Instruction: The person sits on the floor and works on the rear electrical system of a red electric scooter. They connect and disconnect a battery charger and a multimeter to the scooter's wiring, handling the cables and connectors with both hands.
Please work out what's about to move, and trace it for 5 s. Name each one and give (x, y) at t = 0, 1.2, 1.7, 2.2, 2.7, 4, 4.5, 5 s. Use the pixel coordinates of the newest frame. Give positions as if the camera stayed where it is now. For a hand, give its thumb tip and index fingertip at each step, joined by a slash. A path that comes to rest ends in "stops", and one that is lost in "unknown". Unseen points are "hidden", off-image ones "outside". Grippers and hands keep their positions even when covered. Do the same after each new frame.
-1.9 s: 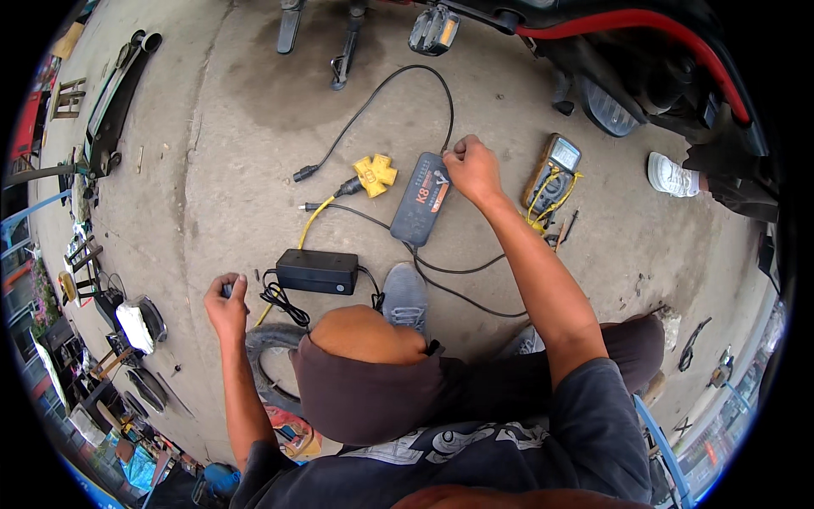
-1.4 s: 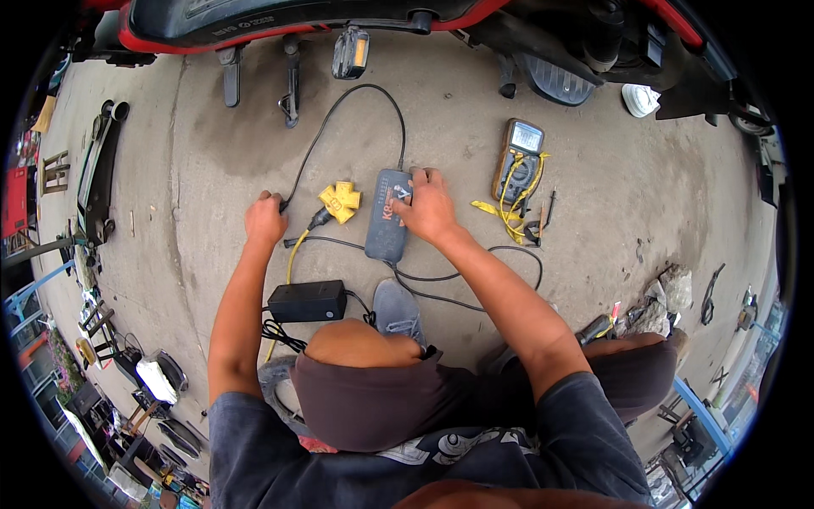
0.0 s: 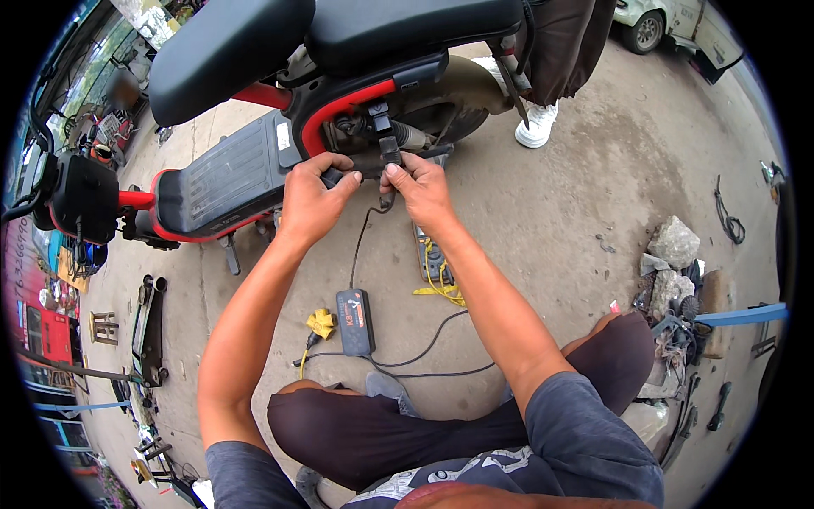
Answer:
small black plug adapter: (332, 177) hidden hidden hidden (316, 263) hidden hidden hidden
left hand: (354, 176)/(347, 169) (379, 119)/(378, 139) (380, 120)/(381, 138) (379, 114)/(377, 134) (337, 233)/(327, 246) (325, 377)/(325, 374) (333, 352)/(312, 344) (342, 336)/(328, 342)
right hand: (388, 165)/(382, 169) (384, 140)/(377, 156) (386, 139)/(379, 154) (383, 134)/(376, 150) (438, 211)/(447, 216) (348, 378)/(338, 367) (352, 384)/(353, 383) (354, 387)/(357, 388)

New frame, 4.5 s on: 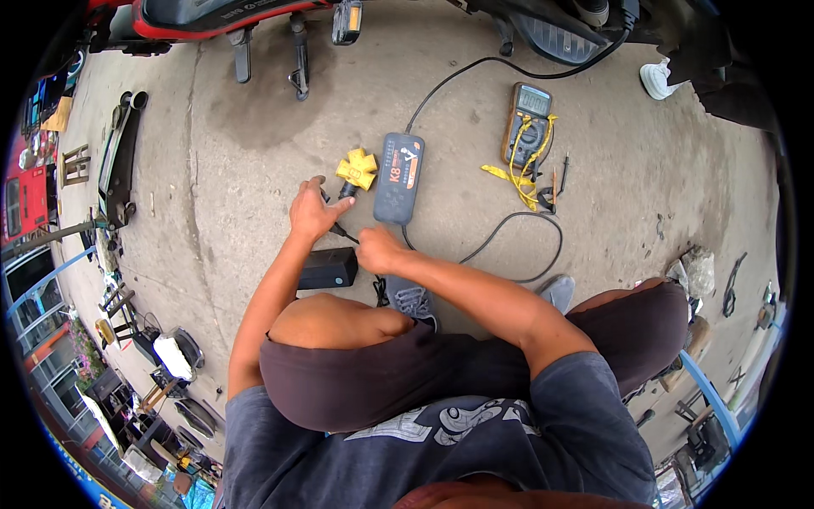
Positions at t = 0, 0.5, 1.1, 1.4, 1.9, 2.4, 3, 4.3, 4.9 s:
yellow extension socket: (357, 168) (363, 172) (362, 167) (360, 168) (321, 176) (316, 188) (316, 198) (321, 206) (306, 178)
small black plug adapter: hidden hidden hidden hidden (308, 196) (302, 212) (300, 222) (305, 233) (290, 196)
left hand: (352, 205)/(325, 187) (366, 185)/(343, 186) (370, 188)/(338, 170) (363, 191)/(339, 163) (331, 200)/(302, 167) (328, 210)/(296, 179) (325, 219)/(295, 186) (330, 224)/(299, 193) (310, 200)/(287, 165)
right hand: (365, 250)/(365, 248) (368, 255)/(369, 254) (377, 248)/(380, 245) (395, 231)/(397, 230) (389, 193)/(396, 197) (382, 210)/(384, 221) (386, 205)/(392, 219) (363, 209)/(365, 224) (379, 225)/(389, 222)

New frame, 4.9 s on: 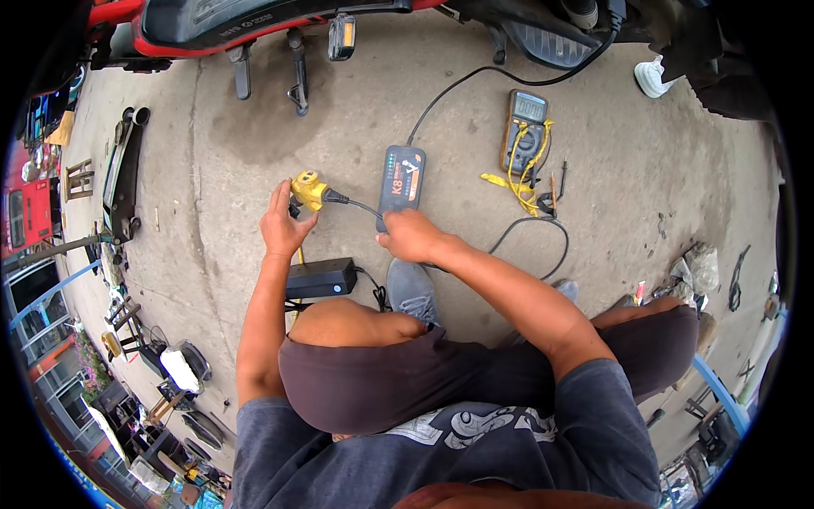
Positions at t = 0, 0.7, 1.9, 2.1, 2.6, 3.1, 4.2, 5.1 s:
small black plug adapter: (294, 209) hidden (296, 222) (289, 230) (304, 202) (400, 173) (685, 217) (735, 223)
left hand: (314, 212)/(290, 178) (310, 216)/(301, 178) (314, 221)/(295, 189) (310, 226)/(289, 196) (322, 186)/(301, 147) (383, 149)/(355, 91) (430, 127)/(415, 13) (520, 163)/(568, 84)
right hand: (382, 236)/(392, 232) (397, 272)/(396, 269) (404, 273)/(405, 273) (402, 269)/(400, 268) (400, 261)/(393, 260) (390, 266)/(386, 261) (438, 154)/(430, 138) (587, 148)/(591, 114)

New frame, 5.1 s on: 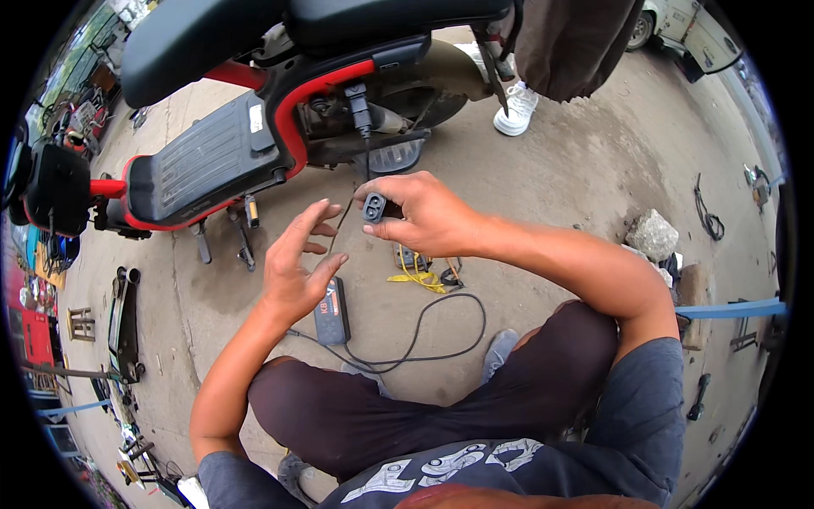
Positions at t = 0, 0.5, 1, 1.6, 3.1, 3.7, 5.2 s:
small black plug adapter: (374, 207) (568, 250) hidden hidden hidden (588, 248) (588, 248)
left hand: (336, 261)/(324, 203) (340, 277)/(342, 248) (299, 269)/(293, 254) (268, 351)/(258, 344) (281, 334)/(271, 336) (291, 299)/(279, 291) (338, 93)/(346, 91)
right hand: (370, 229)/(370, 204) (563, 242)/(560, 250) (538, 220)/(534, 223) (388, 279)/(403, 274) (309, 345)/(312, 343) (333, 256)/(340, 257) (352, 101)/(346, 116)

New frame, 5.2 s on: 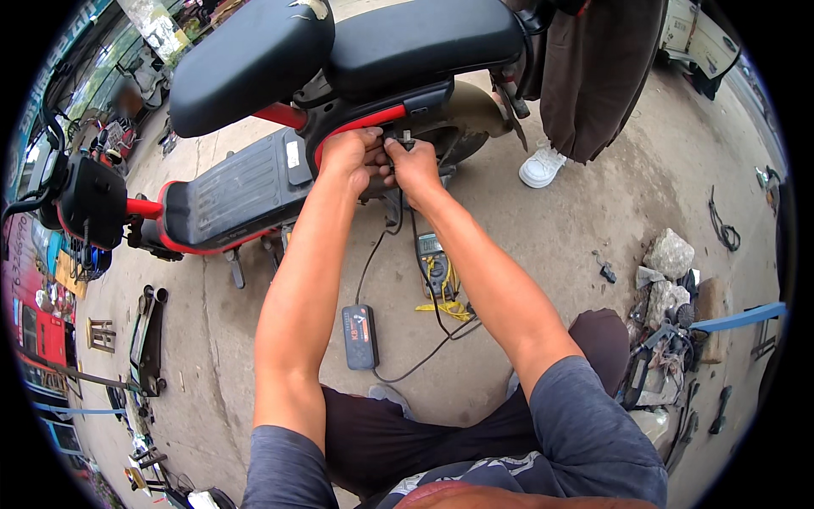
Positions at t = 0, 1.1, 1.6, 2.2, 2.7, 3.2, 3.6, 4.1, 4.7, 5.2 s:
grey K8 battery charger with cables: (360, 336) (358, 335) (360, 336) (355, 337) (352, 330) (325, 340) (316, 358) (307, 353) (345, 338) (363, 338)
multimeter with yellow leads: (435, 261) (435, 261) (435, 261) (435, 261) (435, 261) (435, 261) (435, 261) (435, 261) (433, 260) (477, 269)
left hand: (374, 132)/(381, 130) (372, 132)/(378, 129) (370, 132)/(378, 131) (335, 194)/(340, 199) (377, 345)/(349, 318) (365, 290)/(384, 245) (396, 344)/(413, 341) (218, 315)/(248, 339) (205, 310)/(223, 331) (213, 298)/(229, 318)
right hand: (387, 139)/(382, 153) (385, 137)/(382, 152) (391, 180)/(388, 192) (390, 173)/(382, 181) (378, 173)/(368, 183) (341, 111)/(317, 130) (236, 89)/(240, 123) (384, 162)/(372, 175) (424, 289)/(452, 246) (477, 304)/(499, 258)

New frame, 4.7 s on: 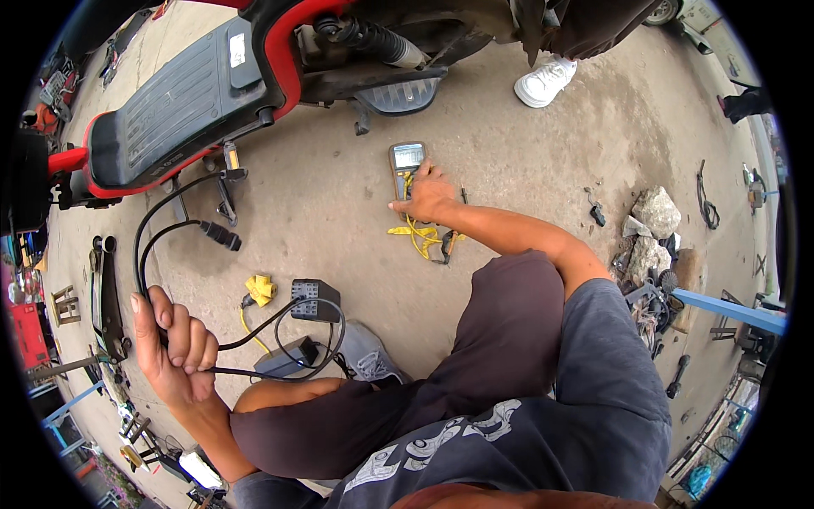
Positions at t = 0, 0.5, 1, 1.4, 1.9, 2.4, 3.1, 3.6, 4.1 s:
grey K8 battery charger with cables: (315, 300) (335, 291) (355, 295) (364, 297) (363, 296) (358, 296) (304, 272) (283, 268) (344, 281)
multimeter with yellow leads: (410, 174) (459, 189) (587, 258) (585, 256) (584, 255) (587, 255) hidden hidden hidden
left hand: (131, 294)/(159, 320) (137, 273)/(162, 297) (139, 250)/(168, 263) (149, 237)/(183, 252) (144, 237)/(180, 256) (142, 247)/(173, 264) (97, 261)/(126, 286) (75, 209)/(95, 222) (79, 173)/(114, 159)
right hand: (398, 208)/(432, 159) (459, 229)/(486, 178) (570, 270)/(608, 261) (564, 272)/(586, 248) (561, 271)/(581, 248) (563, 271)/(582, 249) (542, 210)/(545, 179) (267, 358)/(223, 253) (225, 212)/(278, 212)

